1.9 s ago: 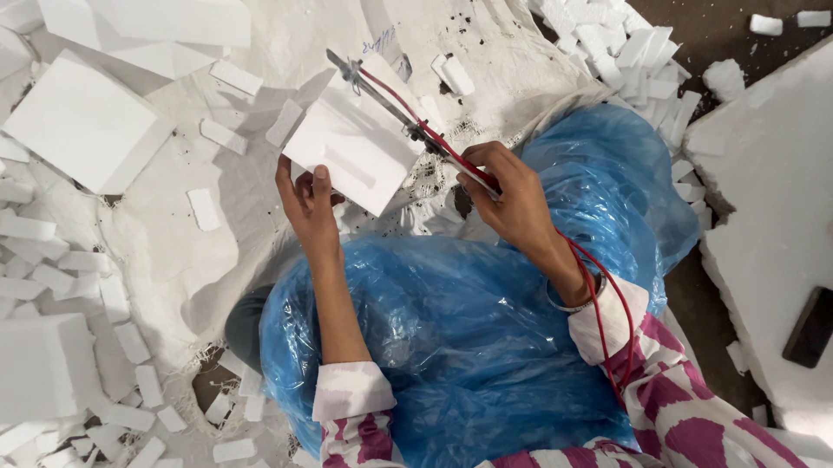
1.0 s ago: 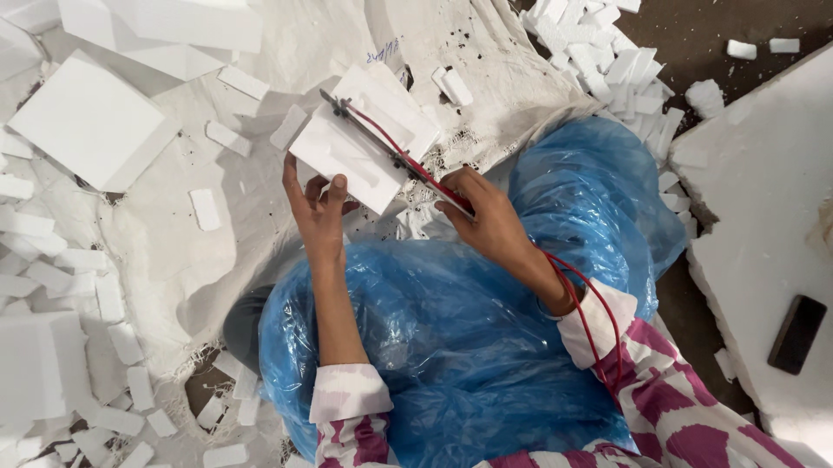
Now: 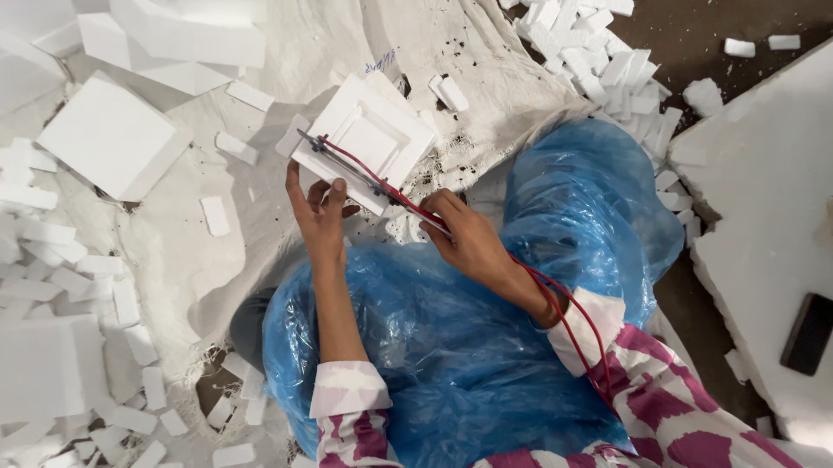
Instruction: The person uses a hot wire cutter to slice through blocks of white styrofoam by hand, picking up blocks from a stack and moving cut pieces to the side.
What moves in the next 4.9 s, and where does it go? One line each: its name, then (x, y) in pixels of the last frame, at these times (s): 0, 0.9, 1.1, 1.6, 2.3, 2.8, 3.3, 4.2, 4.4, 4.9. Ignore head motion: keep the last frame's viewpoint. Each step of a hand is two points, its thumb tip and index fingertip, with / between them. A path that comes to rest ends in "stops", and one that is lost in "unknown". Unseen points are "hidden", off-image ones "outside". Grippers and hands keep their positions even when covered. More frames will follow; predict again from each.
hot wire cutter with red cable: (377, 185) (504, 118) (509, 113) (489, 80) (484, 79) (448, 89) (414, 116) (404, 122) (395, 130) (383, 149)
white styrofoam block: (113, 137) (113, 137) (113, 137) (113, 137) (95, 147) (353, 130) (345, 133) (353, 127) (355, 124) (363, 122)
left hand: (343, 178)/(295, 159) outside outside (98, 169)/(119, 185) (124, 171)/(137, 182) (331, 162)/(318, 170) (344, 158)/(329, 171) (349, 166)/(321, 156) stops
right hand: (423, 228)/(426, 213) (508, 159)/(518, 158) (514, 156)/(526, 157) (505, 145)/(516, 143) (498, 145)/(507, 143) (476, 159)/(485, 142) (452, 177)/(460, 161) (439, 181)/(446, 164) (429, 190)/(440, 171) (422, 206)/(427, 186)

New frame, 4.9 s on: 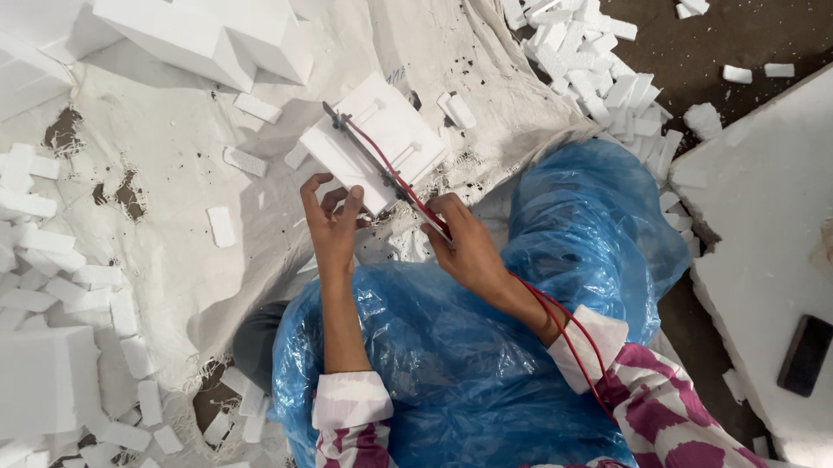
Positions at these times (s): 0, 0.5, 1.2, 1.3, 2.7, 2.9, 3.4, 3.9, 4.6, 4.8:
hot wire cutter with red cable: (388, 172) (401, 152) (500, 93) (497, 93) (419, 145) (417, 154) (413, 152) (403, 170) (381, 190) (392, 174)
white styrofoam block: (371, 146) (362, 150) (349, 147) (338, 145) (359, 164) (359, 166) (360, 164) (363, 163) (367, 153) (365, 150)
left hand: (359, 188)/(330, 176) (356, 190)/(321, 175) (295, 187)/(288, 167) (290, 186)/(288, 163) (329, 179)/(298, 158) (329, 179)/(298, 157) (335, 182)/(296, 160) (341, 182)/(302, 162) (338, 177)/(299, 157) (329, 176)/(297, 155)
right hand: (425, 227)/(430, 208) (447, 226)/(449, 210) (507, 151)/(515, 151) (506, 153)/(514, 152) (461, 204)/(467, 192) (458, 208)/(465, 195) (455, 205)/(462, 188) (442, 222)/(450, 204) (432, 238)/(434, 219) (441, 228)/(447, 208)

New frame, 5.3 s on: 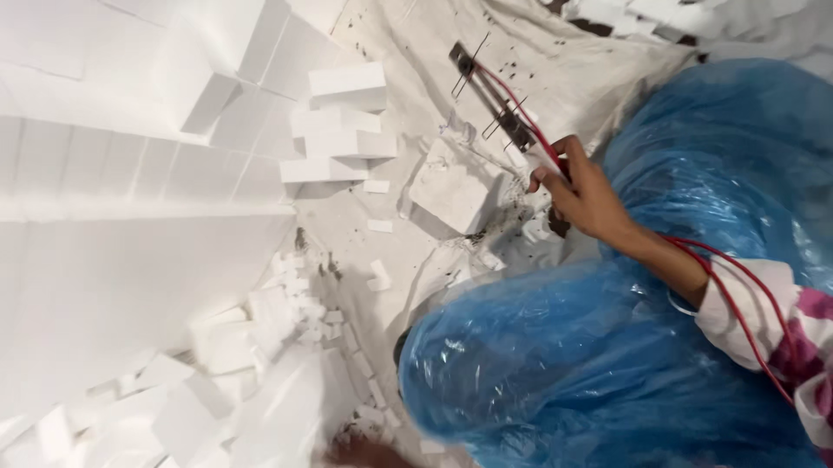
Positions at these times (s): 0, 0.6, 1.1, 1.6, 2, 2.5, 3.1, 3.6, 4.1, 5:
hot wire cutter with red cable: (505, 117) (491, 112) (503, 106) (462, 149) (463, 163) (475, 161) (462, 180) (452, 200) (446, 205) (573, 68)
white styrofoam block: (325, 169) (325, 169) (316, 223) (424, 181) (431, 182) (443, 177) (450, 173) (452, 170) (450, 166) (438, 186)
left hand: (386, 284)/(370, 281) (324, 196)/(274, 189) (315, 249)/(313, 259) (421, 217)/(398, 213) (432, 211)/(409, 212) (438, 214)/(419, 208) (443, 215)/(412, 205) (443, 217)/(412, 206) (446, 216)/(413, 207) (402, 231)/(397, 213)
right hand: (541, 175)/(550, 165) (531, 163)/(544, 154) (534, 160)/(545, 151) (507, 194)/(512, 172) (508, 206)/(508, 186) (518, 199)/(524, 179) (506, 221)/(508, 201) (498, 236)/(497, 218) (496, 243)/(495, 227) (590, 136)/(604, 127)

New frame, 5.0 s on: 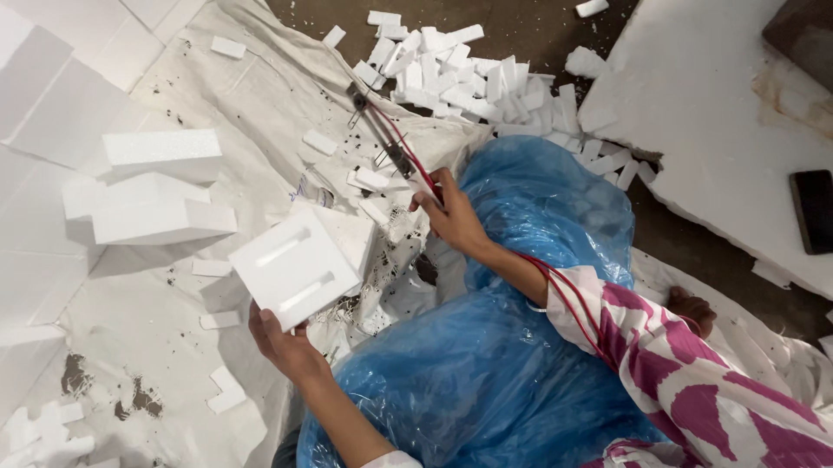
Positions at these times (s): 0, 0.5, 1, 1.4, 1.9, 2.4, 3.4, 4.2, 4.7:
hot wire cutter with red cable: (393, 146) (371, 156) (331, 221) (323, 235) (323, 240) (316, 258) (310, 236) (359, 163) (368, 168)
white styrofoam block: (294, 268) (297, 282) (291, 267) (291, 269) (292, 264) (293, 256) (297, 250) hidden hidden
white styrofoam block: (163, 211) (163, 211) (163, 211) (163, 211) (163, 211) (163, 211) (163, 211) (163, 211) (123, 207)
left hand: (262, 319)/(253, 304) (271, 315)/(259, 315) (286, 297)/(247, 304) (287, 293)/(243, 300) (293, 297)/(246, 299) (293, 294)/(246, 294) (293, 293)/(256, 289) outside (188, 209)/(150, 209)
right hand: (419, 195)/(428, 188) (406, 206)/(415, 195) (390, 253)/(389, 230) (381, 263)/(377, 243) (375, 263)/(374, 249) (369, 288)/(371, 269) (378, 274)/(376, 256) (395, 215)/(405, 204) (396, 215)/(410, 200)

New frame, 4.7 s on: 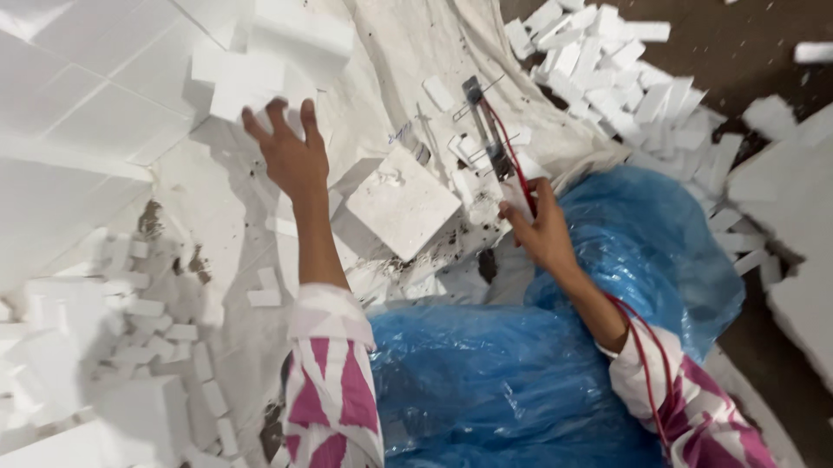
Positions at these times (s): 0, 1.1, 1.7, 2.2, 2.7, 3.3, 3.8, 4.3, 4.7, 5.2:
hot wire cutter with red cable: (496, 146) (445, 181) (432, 194) (430, 190) (419, 208) (408, 224) (399, 225) (494, 132) (513, 132) (468, 151)
white styrofoam block: (264, 94) (390, 203) (387, 207) (388, 204) (393, 199) (398, 198) (393, 195) (386, 210) (289, 233) (380, 208)
left hand: (314, 118)/(285, 104) (382, 243)/(366, 240) (386, 242)/(364, 234) (389, 241)/(359, 229) (391, 240)/(361, 227) (390, 242)/(362, 227) (389, 241)/(361, 229) (344, 246)/(339, 230) (311, 264)/(326, 239) (364, 243)/(324, 232)
right hand: (502, 202)/(520, 193) (482, 230)/(488, 210) (472, 238)/(477, 219) (469, 238)/(474, 219) (457, 254)/(461, 235) (448, 269)/(450, 251) (448, 273)/(448, 254) (511, 194)/(523, 186) (525, 184)/(539, 178) (497, 210)/(507, 197)

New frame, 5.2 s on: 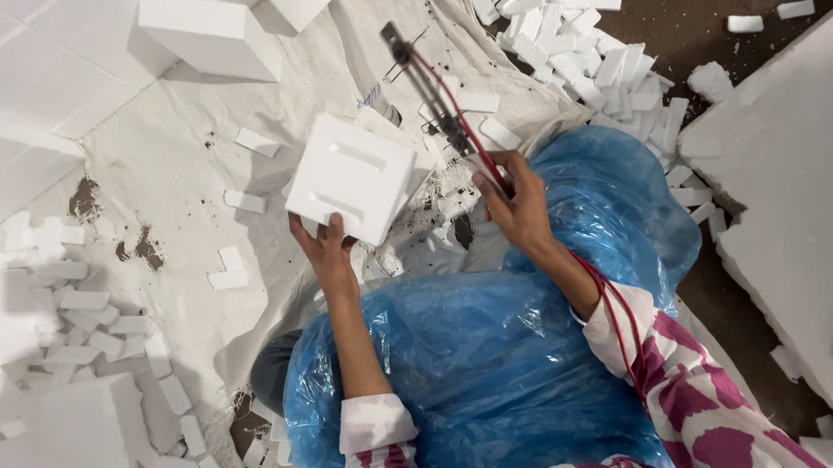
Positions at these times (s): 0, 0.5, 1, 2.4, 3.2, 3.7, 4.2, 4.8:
hot wire cutter with red cable: (445, 114) (401, 164) (400, 167) (376, 201) (381, 184) (480, 78) (483, 89) (494, 91)
stained square support block: (397, 146) (397, 146) (397, 146) (397, 146) (397, 146) (397, 146) (383, 165) (373, 209)
left hand: (336, 216)/(291, 206) (334, 209)/(285, 195) (336, 210)/(284, 195) (349, 214)/(297, 194) (332, 220)/(287, 207) (291, 366)/(255, 365) (398, 213)/(365, 189) (339, 175)/(312, 139)
right hand: (477, 177)/(486, 164) (449, 209)/(454, 189) (446, 211)/(448, 192) (429, 244)/(431, 228) (440, 235)/(443, 215) (503, 152)/(514, 150) (495, 152)/(506, 153) (506, 153)/(511, 151)

